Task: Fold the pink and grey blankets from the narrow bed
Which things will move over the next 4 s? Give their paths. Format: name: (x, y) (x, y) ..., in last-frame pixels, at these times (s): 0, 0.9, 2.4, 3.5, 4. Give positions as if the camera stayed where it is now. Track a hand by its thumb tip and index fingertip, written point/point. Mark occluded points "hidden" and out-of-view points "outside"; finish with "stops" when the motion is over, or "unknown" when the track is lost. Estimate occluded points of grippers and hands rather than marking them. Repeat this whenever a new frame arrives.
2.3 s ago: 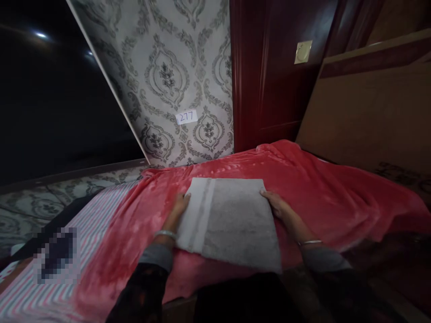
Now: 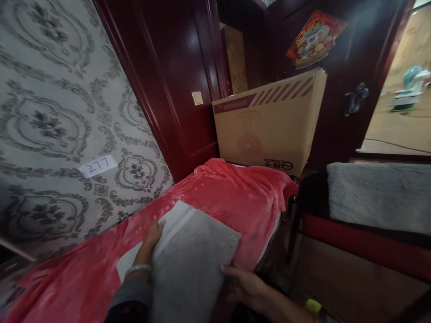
grey towel with white striped end: (187, 262) (188, 256) (192, 272) stops
left hand: (163, 220)/(163, 223) (168, 215)/(168, 217) (176, 221)/(174, 214) (144, 302)/(142, 286) (142, 314)/(139, 301)

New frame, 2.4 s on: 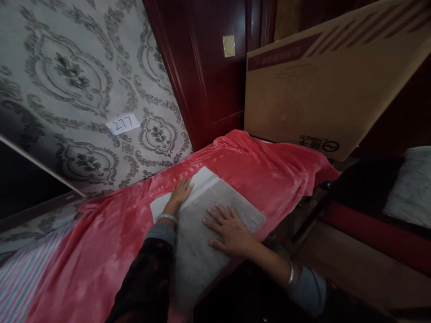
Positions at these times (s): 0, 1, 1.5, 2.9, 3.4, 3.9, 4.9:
grey towel with white striped end: (205, 229) (205, 228) (206, 229) (202, 237) (199, 237) (217, 225) outside
left hand: (192, 185)/(191, 179) (165, 242)/(163, 231) (165, 250)/(162, 240) (160, 245)/(159, 238) (158, 235)/(158, 235) (167, 214)/(167, 209) (428, 124)/outside
right hand: (209, 246)/(202, 222) (250, 215)/(249, 201) (250, 223)/(247, 217) (227, 201)/(224, 203) (221, 203)/(217, 206) (255, 190)/(245, 178) unknown

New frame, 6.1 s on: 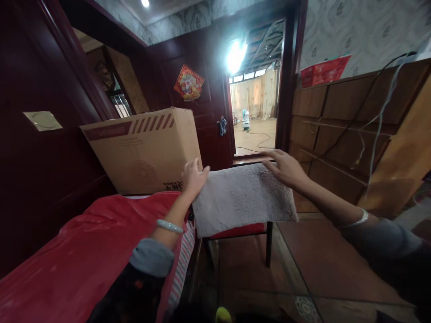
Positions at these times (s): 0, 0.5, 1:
left hand: (208, 168)/(202, 160) (236, 185)/(227, 172) (206, 187)/(201, 178)
right hand: (262, 161)/(259, 154) (238, 180)/(234, 168) (238, 180)/(234, 168)

